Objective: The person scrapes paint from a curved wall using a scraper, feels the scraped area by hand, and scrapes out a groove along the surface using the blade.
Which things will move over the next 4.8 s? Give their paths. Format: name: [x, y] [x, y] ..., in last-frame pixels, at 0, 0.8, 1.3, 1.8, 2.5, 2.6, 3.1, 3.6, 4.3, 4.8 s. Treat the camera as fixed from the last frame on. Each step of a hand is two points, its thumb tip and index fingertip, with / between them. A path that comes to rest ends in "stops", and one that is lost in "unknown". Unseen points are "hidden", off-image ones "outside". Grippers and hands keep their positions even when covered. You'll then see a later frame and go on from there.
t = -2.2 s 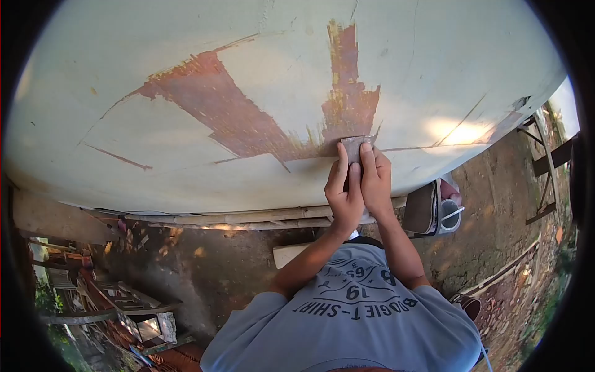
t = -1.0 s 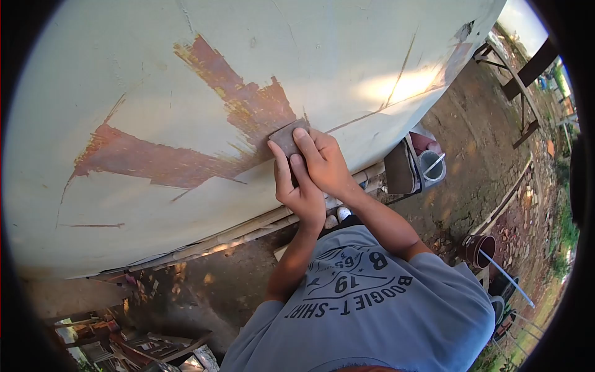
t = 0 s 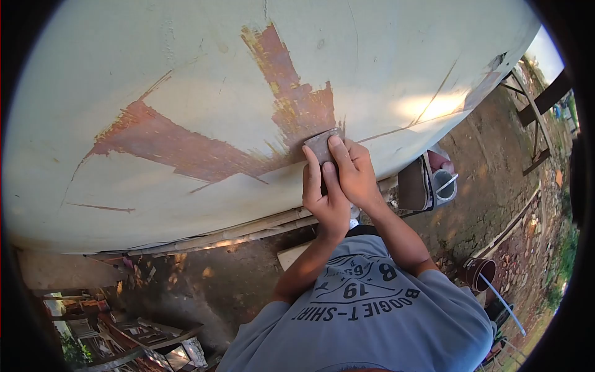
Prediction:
metal scraper with white handle: [323, 149] [321, 132] [317, 120] [318, 126] [317, 123] [320, 129] [317, 130] [323, 150] stops
left hand: [324, 161]/[301, 141] [324, 153]/[296, 131] [320, 142]/[292, 119] [321, 141]/[293, 117] [324, 146]/[296, 123] [322, 142]/[295, 119] [320, 148]/[294, 125] [325, 166]/[306, 146] stops
right hand: [332, 134]/[326, 154] [334, 122]/[331, 145] [333, 120]/[333, 143] [331, 107]/[331, 131] [331, 112]/[330, 139] [332, 109]/[328, 134] [331, 119]/[329, 142] [334, 150]/[324, 157] stops

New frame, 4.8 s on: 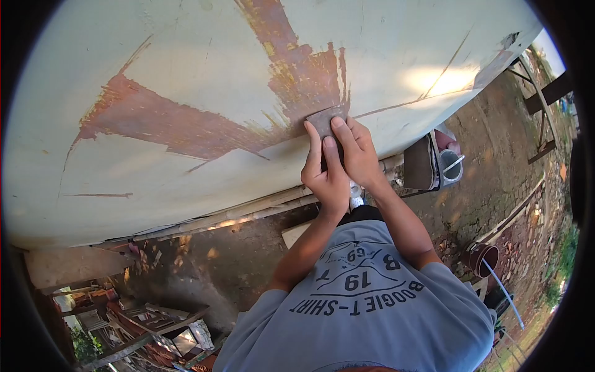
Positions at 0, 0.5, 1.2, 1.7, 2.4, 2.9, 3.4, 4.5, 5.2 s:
metal scraper with white handle: [324, 125] [324, 119] [323, 114] [321, 113] [319, 100] [322, 114] [317, 106] [313, 81] [318, 90]
left hand: [327, 142]/[308, 123] [326, 137]/[303, 118] [323, 133]/[306, 112] [322, 131]/[306, 111] [320, 119]/[300, 99] [324, 126]/[305, 107] [320, 122]/[299, 101] [313, 102]/[296, 79] [316, 105]/[300, 83]
right hand: [336, 122]/[324, 133] [335, 110]/[325, 129] [335, 109]/[326, 133] [334, 104]/[324, 130] [332, 89]/[321, 115] [333, 100]/[327, 126] [329, 97]/[319, 120] [326, 68]/[314, 100] [333, 78]/[319, 107]

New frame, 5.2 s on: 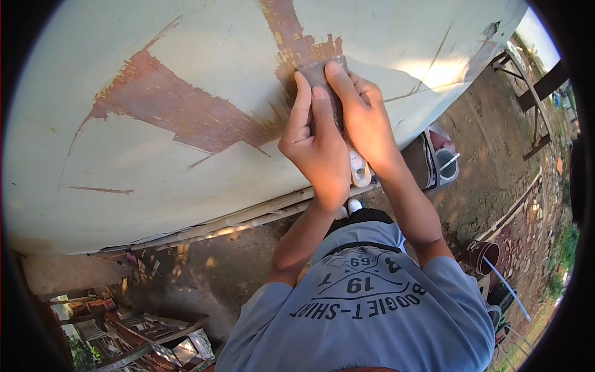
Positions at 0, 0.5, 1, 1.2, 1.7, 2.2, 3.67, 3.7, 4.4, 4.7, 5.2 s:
metal scraper with white handle: [319, 78] [316, 67] [385, 189] [399, 206] [412, 247] [395, 151] [330, 115] [329, 114] [330, 115] [329, 115] [329, 103]
left hand: [318, 90]/[302, 73] [316, 87]/[300, 68] [305, 139]/[297, 116] [342, 79]/[291, 37] [373, 163]/[368, 144] [371, 174]/[366, 160] [333, 124]/[338, 124] [332, 124]/[338, 124] [333, 125]/[341, 129] [332, 126]/[340, 129] [331, 119]/[340, 119]
right hand: [332, 66]/[320, 94] [332, 59]/[318, 92] [382, 177]/[381, 187] [398, 197]/[398, 202] [410, 236]/[410, 242] [399, 158]/[392, 159] [343, 111]/[335, 123] [342, 111]/[335, 123] [342, 107]/[333, 121] [342, 106]/[329, 118] [343, 94]/[331, 111]

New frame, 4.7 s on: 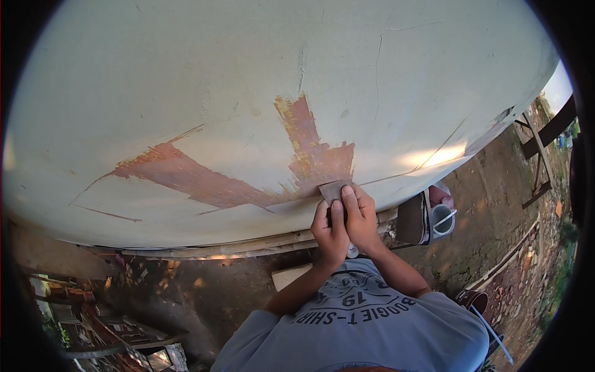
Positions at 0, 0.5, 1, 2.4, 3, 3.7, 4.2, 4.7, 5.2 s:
metal scraper with white handle: [334, 193] [335, 186] [337, 187] [337, 176] [335, 181] [336, 185] [335, 177] [336, 166] [334, 165]
left hand: [335, 204]/[342, 206] [335, 200]/[343, 199] [337, 197]/[345, 197] [336, 187]/[346, 190] [334, 199]/[343, 203] [335, 194]/[344, 196] [333, 189]/[343, 196] [336, 182]/[349, 189] [335, 180]/[346, 188]
right hand: [346, 188]/[334, 196] [349, 182]/[336, 195] [352, 177]/[340, 192] [351, 169]/[343, 186] [351, 177]/[342, 197] [348, 175]/[341, 196] [349, 170]/[344, 195] [353, 159]/[341, 184] [353, 155]/[341, 185]

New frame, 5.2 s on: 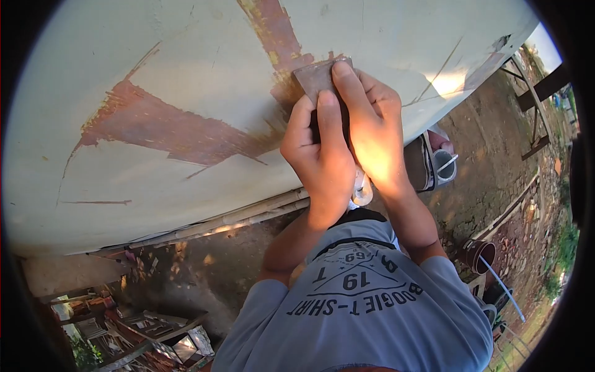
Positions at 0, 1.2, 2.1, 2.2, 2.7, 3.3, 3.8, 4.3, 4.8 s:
metal scraper with white handle: [322, 83] [330, 164] [338, 142] [334, 139] [333, 140] [334, 133] [335, 141] stops
left hand: [325, 99]/[340, 110] [329, 170]/[328, 166] [346, 149]/[347, 142] [344, 147]/[345, 141] [343, 146]/[345, 138] [345, 139]/[350, 133] [343, 145]/[345, 139] stops
right hand: [342, 69]/[334, 106] [342, 171]/[339, 168] [350, 160]/[353, 134] stops

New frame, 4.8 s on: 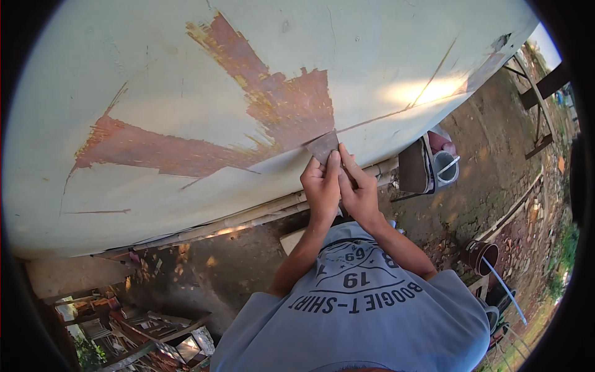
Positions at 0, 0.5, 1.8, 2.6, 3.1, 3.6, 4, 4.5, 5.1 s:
metal scraper with white handle: [324, 149] [321, 145] [329, 156] [328, 148] [327, 145] [325, 145] [326, 147] [322, 135] [326, 144]
left hand: [332, 152]/[337, 146] [333, 156]/[338, 150] [331, 162]/[338, 158] [331, 156]/[335, 162] [330, 155]/[332, 163] [328, 154]/[333, 161] [329, 153]/[332, 161] [327, 147]/[330, 155] [333, 154]/[335, 162]
right hand: [339, 171]/[341, 144] [338, 174]/[341, 148] [340, 175]/[340, 157] [337, 148]/[339, 162] [335, 145]/[339, 161] [335, 143]/[338, 160] [335, 143]/[338, 160] [335, 133]/[338, 152] [338, 141]/[341, 161]

